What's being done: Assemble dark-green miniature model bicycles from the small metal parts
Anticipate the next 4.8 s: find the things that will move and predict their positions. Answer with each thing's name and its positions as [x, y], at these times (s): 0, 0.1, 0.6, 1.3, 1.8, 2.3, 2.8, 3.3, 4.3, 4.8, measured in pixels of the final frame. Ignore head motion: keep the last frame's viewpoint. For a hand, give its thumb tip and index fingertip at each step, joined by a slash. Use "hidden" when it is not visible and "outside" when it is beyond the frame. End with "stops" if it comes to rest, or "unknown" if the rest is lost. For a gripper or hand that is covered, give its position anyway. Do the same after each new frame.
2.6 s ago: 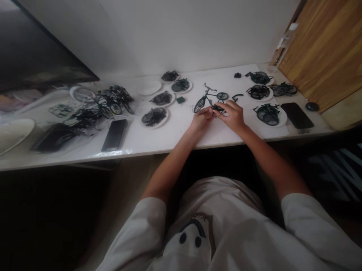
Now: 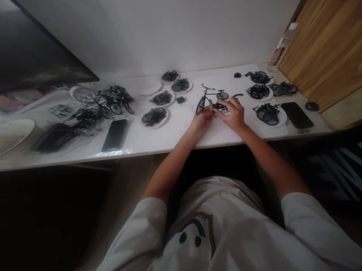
right hand: [214, 109]/[216, 101] [214, 109]/[216, 102] [214, 109]/[215, 103] [213, 109]/[215, 104] [214, 109]/[215, 103] [217, 105]/[216, 103] stops

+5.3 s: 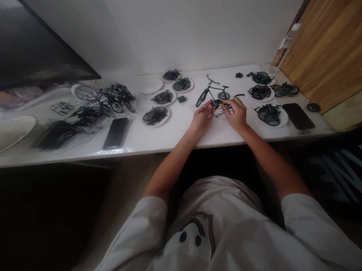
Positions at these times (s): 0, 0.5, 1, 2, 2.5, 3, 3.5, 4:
left hand: [212, 105]/[210, 99] [215, 108]/[214, 104] [212, 104]/[214, 103] [213, 103]/[213, 105] [213, 102]/[213, 106] stops

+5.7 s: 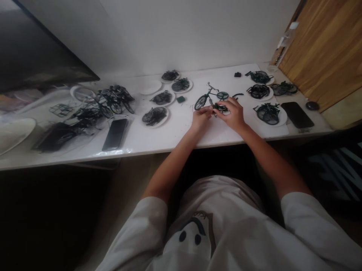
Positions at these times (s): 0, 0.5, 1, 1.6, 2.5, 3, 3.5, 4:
left hand: [215, 105]/[213, 108] [215, 105]/[213, 109] [215, 105]/[214, 109] [215, 105]/[213, 109] [216, 106]/[213, 110] [209, 99]/[208, 106] [210, 100]/[208, 103] [213, 105]/[208, 102]

